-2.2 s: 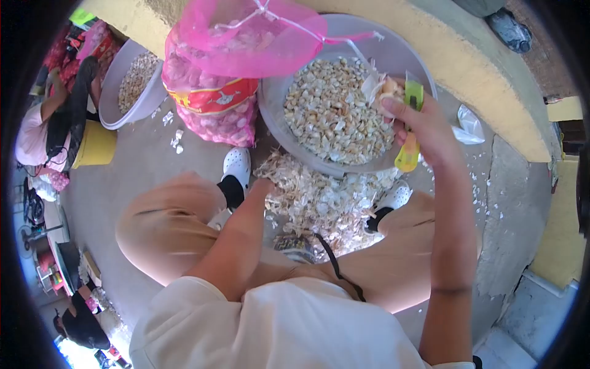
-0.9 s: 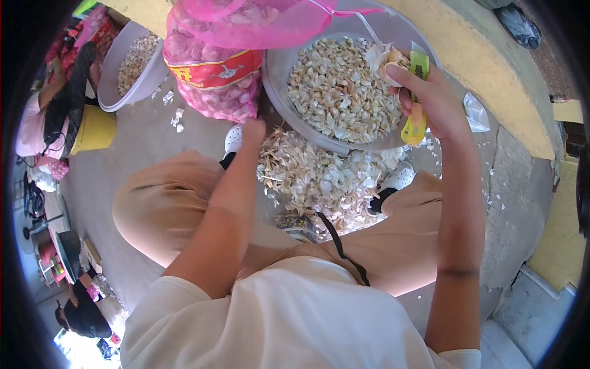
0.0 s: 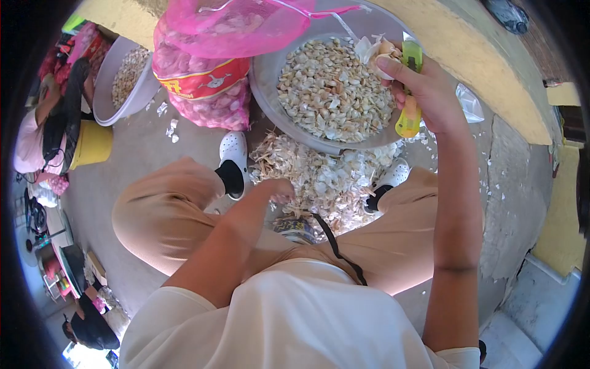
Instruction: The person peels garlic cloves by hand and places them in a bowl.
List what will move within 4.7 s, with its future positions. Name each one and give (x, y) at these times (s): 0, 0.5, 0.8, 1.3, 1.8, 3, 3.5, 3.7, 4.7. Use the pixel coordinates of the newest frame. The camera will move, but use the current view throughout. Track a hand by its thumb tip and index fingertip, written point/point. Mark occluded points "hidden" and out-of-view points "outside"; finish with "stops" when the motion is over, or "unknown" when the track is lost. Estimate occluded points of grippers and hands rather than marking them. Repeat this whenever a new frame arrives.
green and yellow utility knife: (410, 89) (412, 89) (409, 88) (413, 86) (413, 90) (432, 104) (414, 119) (409, 127) (384, 126)
garlic bulb: (383, 55) (386, 55) (381, 54) (384, 53) (385, 56) (406, 70) (381, 92) (374, 102) (352, 105)
left hand: (293, 199)/(293, 199) (293, 177)/(295, 168) (290, 164)/(285, 148) (298, 164)/(299, 148) (298, 158)/(287, 146) (311, 163)/(306, 157) (307, 185)/(315, 173) (306, 187)/(318, 171) (337, 114)/(331, 114)
right hand: (378, 61)/(383, 69) (380, 63)/(383, 66) (377, 63)/(381, 66) (381, 61)/(387, 67) (381, 67)/(382, 55) (404, 78)/(407, 83) (383, 109)/(380, 88) (379, 121)/(373, 102) (354, 119)/(354, 94)

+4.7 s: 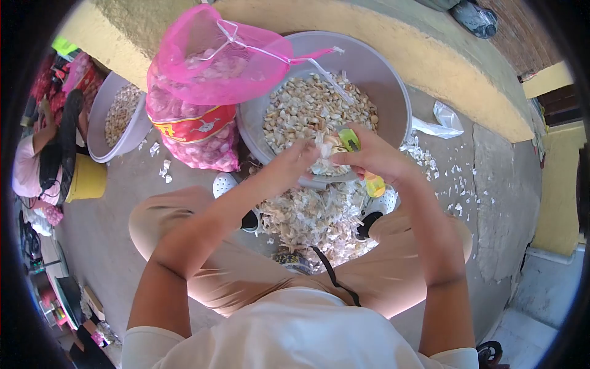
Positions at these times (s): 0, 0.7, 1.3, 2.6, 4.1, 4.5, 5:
green and yellow utility knife: (361, 161) (358, 121) (344, 110) (337, 103) (358, 101) (359, 105) (366, 113)
garlic bulb: (332, 145) (338, 85) (330, 69) (329, 63) (337, 79) (336, 85) (343, 83)
left hand: (319, 155)/(314, 153) (333, 77)/(340, 84) (321, 62)/(328, 72) (323, 61)/(338, 74) (340, 82)/(334, 68) (335, 81)/(340, 79) (312, 70)/(316, 68)
right hand: (334, 159)/(333, 134) (328, 96)/(335, 78) (332, 70)/(329, 68) (337, 60)/(328, 59) (336, 93)/(341, 65) (332, 96)/(336, 70) (342, 89)/(341, 75)

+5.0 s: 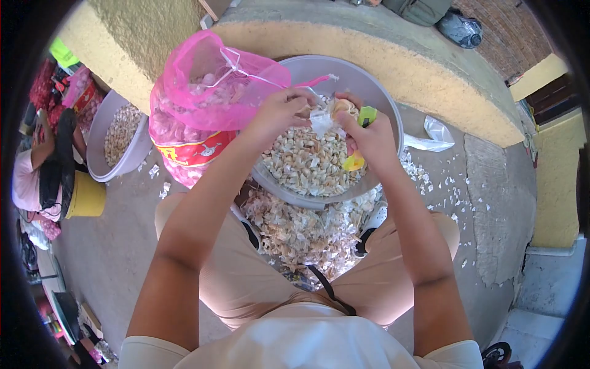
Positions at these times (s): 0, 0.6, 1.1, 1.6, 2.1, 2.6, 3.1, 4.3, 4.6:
green and yellow utility knife: (360, 137) (360, 130) (361, 128) (361, 132) (362, 125) (358, 128) (356, 132) (361, 142) (368, 140)
garlic bulb: (339, 111) (339, 115) (343, 116) (345, 120) (346, 118) (340, 118) (339, 122) (346, 118) (352, 116)
left hand: (310, 98)/(313, 96) (331, 112)/(336, 114) (326, 104)/(329, 103) (329, 110)/(339, 112) (326, 100)/(323, 96) (339, 118)/(337, 113) (335, 125)/(339, 117) (318, 111)/(327, 111) (318, 113)/(323, 111)
right hand: (338, 117)/(337, 103) (337, 125)/(343, 102) (341, 128)/(353, 105) (337, 130)/(345, 106) (341, 129)/(354, 106) (338, 132)/(342, 109) (338, 137)/(337, 108) (345, 123)/(338, 114) (351, 120)/(345, 113)

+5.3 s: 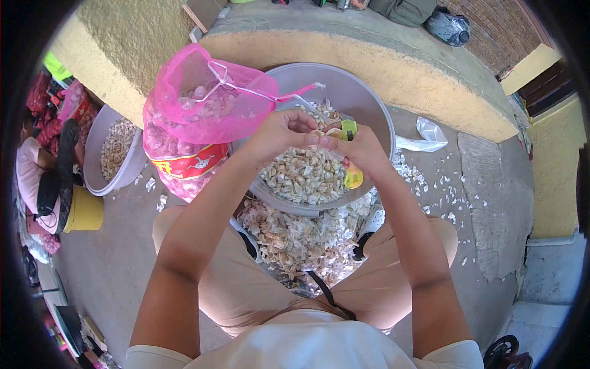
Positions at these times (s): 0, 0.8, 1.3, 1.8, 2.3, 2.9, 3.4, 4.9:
green and yellow utility knife: (351, 153) (344, 155) (349, 148) (350, 148) (348, 148) (350, 149) (351, 148) (335, 152)
garlic bulb: (327, 136) (321, 138) (323, 129) (322, 130) (323, 131) (332, 131) (335, 129) (316, 129)
left hand: (317, 140)/(315, 128) (308, 134)/(309, 127) (320, 134)/(315, 125) (316, 138)/(316, 120) (309, 126)/(312, 121) (290, 115)/(300, 112) (296, 136)/(302, 124) (313, 130)/(304, 133)
right hand: (321, 143)/(325, 139) (326, 140)/(322, 134) (323, 135)/(324, 130) (326, 132)/(327, 127) (324, 134)/(323, 128) (327, 133)/(325, 127) (328, 129)/(327, 121) (321, 126)/(319, 128)

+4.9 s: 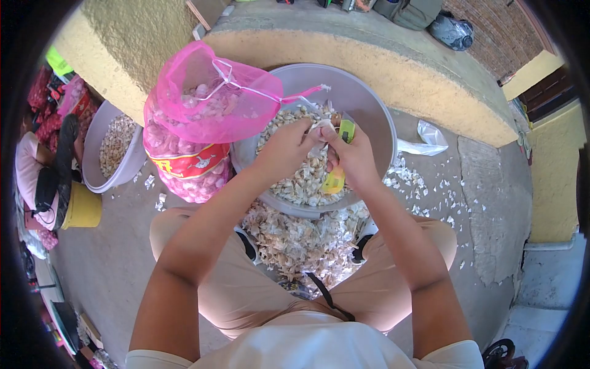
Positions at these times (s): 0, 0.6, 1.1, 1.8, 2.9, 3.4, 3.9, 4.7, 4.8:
green and yellow utility knife: (340, 155) (344, 156) (355, 155) (339, 162) (337, 161) (346, 152) (346, 153) (351, 153) (346, 155)
garlic bulb: (322, 132) (328, 137) (334, 133) (317, 136) (321, 135) (323, 138) (323, 139) (319, 135) (316, 137)
left hand: (318, 133)/(308, 136) (301, 108)/(314, 126) (307, 218)/(301, 214) (315, 138)/(310, 129) (325, 143)/(322, 134) (319, 148)/(318, 136) (320, 149)/(320, 134) (315, 145)/(315, 129) (314, 146)/(313, 131)

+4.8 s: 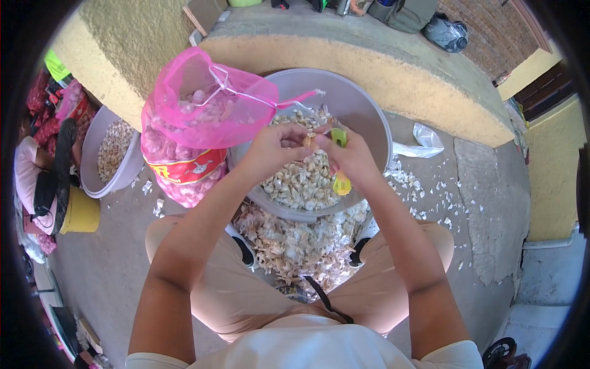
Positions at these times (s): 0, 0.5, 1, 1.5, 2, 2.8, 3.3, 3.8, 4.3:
green and yellow utility knife: (340, 160) (334, 158) (336, 162) (342, 162) (357, 134) (400, 133) (386, 133) (372, 134) (377, 135)
garlic bulb: (311, 142) (311, 150) (312, 154) hidden hidden hidden hidden hidden hidden
left hand: (308, 150)/(308, 136) (311, 160)/(311, 147) (306, 156)/(312, 153) (292, 144)/(295, 142) (276, 130)/(281, 124) (199, 84)/(197, 84) (187, 118)/(184, 115) (203, 116)/(198, 106) (202, 104)/(193, 99)
right hand: (319, 139)/(317, 140) (309, 148)/(315, 144) (314, 146)/(315, 149) (320, 153)/(319, 147) (340, 132)/(342, 124) (379, 119)/(376, 114) (366, 124)/(365, 118) (355, 131)/(355, 120) (360, 133)/(360, 121)

